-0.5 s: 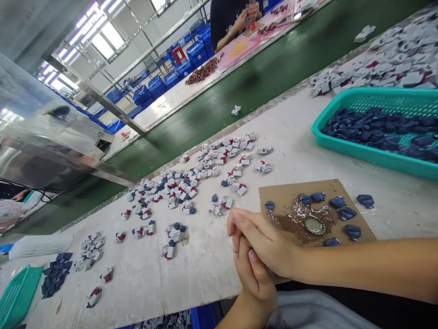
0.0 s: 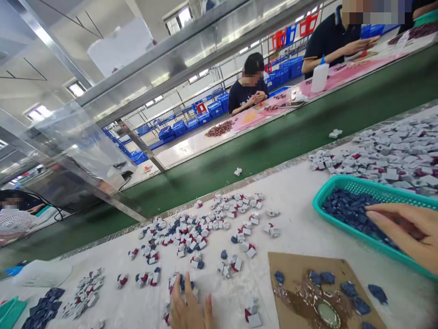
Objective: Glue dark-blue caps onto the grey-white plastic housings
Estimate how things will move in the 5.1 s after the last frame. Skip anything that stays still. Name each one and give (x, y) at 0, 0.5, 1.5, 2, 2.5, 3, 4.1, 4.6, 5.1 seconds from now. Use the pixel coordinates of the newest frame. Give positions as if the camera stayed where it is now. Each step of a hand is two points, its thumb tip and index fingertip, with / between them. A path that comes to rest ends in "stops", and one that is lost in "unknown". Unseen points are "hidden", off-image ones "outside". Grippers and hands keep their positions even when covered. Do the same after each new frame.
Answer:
grey-white plastic housing: (238, 171) (230, 173) (237, 260) (254, 271) (258, 283) (290, 318) (249, 322) hidden hidden
dark-blue cap: hidden hidden (358, 271) (336, 307) (327, 312) (313, 318) (257, 328) hidden hidden
left hand: (202, 287)/(190, 271) (235, 168)/(231, 166) (244, 266)/(238, 264) (263, 276)/(253, 270) (266, 288)/(255, 267) outside/(287, 305) outside/(251, 324) (198, 292)/(206, 301) (244, 172)/(241, 166)

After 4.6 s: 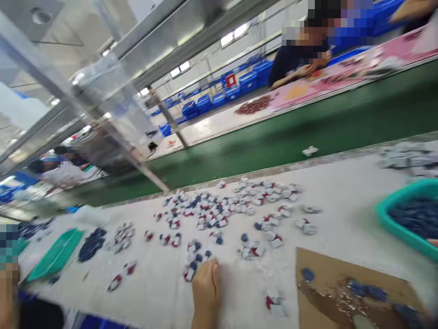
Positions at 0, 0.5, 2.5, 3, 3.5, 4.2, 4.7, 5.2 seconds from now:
grey-white plastic housing: (310, 151) (310, 151) hidden hidden (283, 288) (294, 286) (327, 309) (331, 313)
dark-blue cap: hidden hidden hidden hidden (372, 290) (368, 304) (365, 318) (364, 328)
left hand: (218, 261)/(223, 269) (283, 156)/(280, 149) unknown

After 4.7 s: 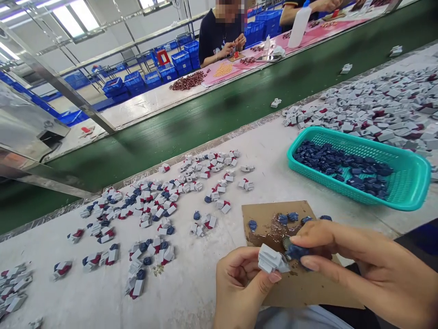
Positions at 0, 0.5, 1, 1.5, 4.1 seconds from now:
grey-white plastic housing: (272, 260) (275, 262) (271, 266) (280, 278) hidden
dark-blue cap: (296, 249) (297, 259) (285, 261) (296, 281) hidden
bunch of capped housings: (147, 260) (147, 260) (147, 260) (147, 260) (147, 277)
left hand: (289, 271)/(272, 259) (296, 273)/(276, 260) (289, 278)/(279, 248) (283, 275)/(288, 280) outside
right hand: (302, 257)/(292, 242) (300, 268)/(290, 259) (281, 264)/(282, 270) (245, 201)/(238, 222) (150, 272)/(145, 256)

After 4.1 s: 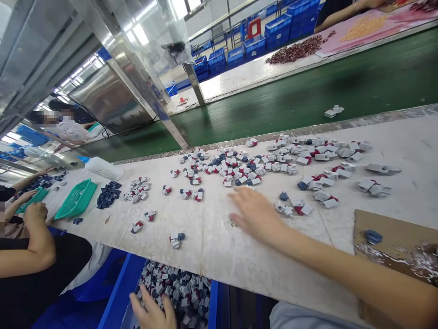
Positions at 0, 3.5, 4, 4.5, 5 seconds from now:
grey-white plastic housing: hidden (265, 117) (290, 180) (333, 207) (422, 253)
left hand: (163, 281)/(140, 272) (273, 110)/(267, 113) (310, 177)/(281, 174) (350, 208)/(320, 196) outside/(403, 252)

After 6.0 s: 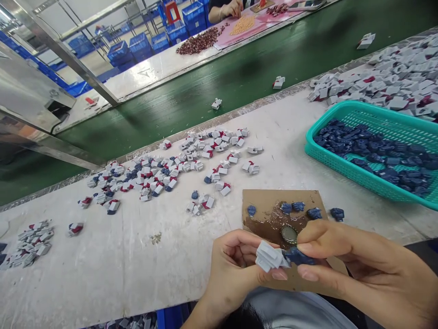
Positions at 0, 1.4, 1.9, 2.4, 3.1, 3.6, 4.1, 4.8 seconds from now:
grey-white plastic housing: (271, 258) (275, 286) (132, 241) hidden hidden (137, 238) stops
dark-blue cap: (298, 256) hidden hidden hidden hidden (143, 233) stops
grey-white plastic housing: (216, 104) (216, 104) (216, 104) (203, 136) (183, 181) (221, 229) (230, 232) (250, 234)
left hand: (312, 306)/(271, 251) (267, 276)/(283, 262) (136, 238)/(130, 230) (182, 111)/(176, 106) (182, 175)/(183, 175) (229, 225)/(220, 212) (234, 231)/(223, 217) (254, 240)/(245, 227)
right hand: (294, 268)/(307, 264) (246, 214)/(241, 264) unknown

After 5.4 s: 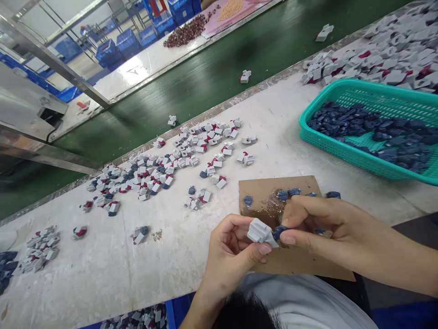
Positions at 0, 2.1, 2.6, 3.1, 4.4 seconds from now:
grey-white plastic housing: (172, 121) (128, 132) (176, 184) (197, 216) (259, 273)
dark-blue cap: hidden hidden hidden (339, 175) (290, 263)
left hand: (279, 250)/(260, 227) (144, 128)/(137, 133) (185, 181)/(182, 178) (209, 218)/(204, 206) (298, 307)/(265, 259)
right hand: (273, 238)/(296, 243) (341, 141)/(343, 141) (328, 139)/(330, 138) (340, 175)/(328, 168) (289, 273)/(299, 262)

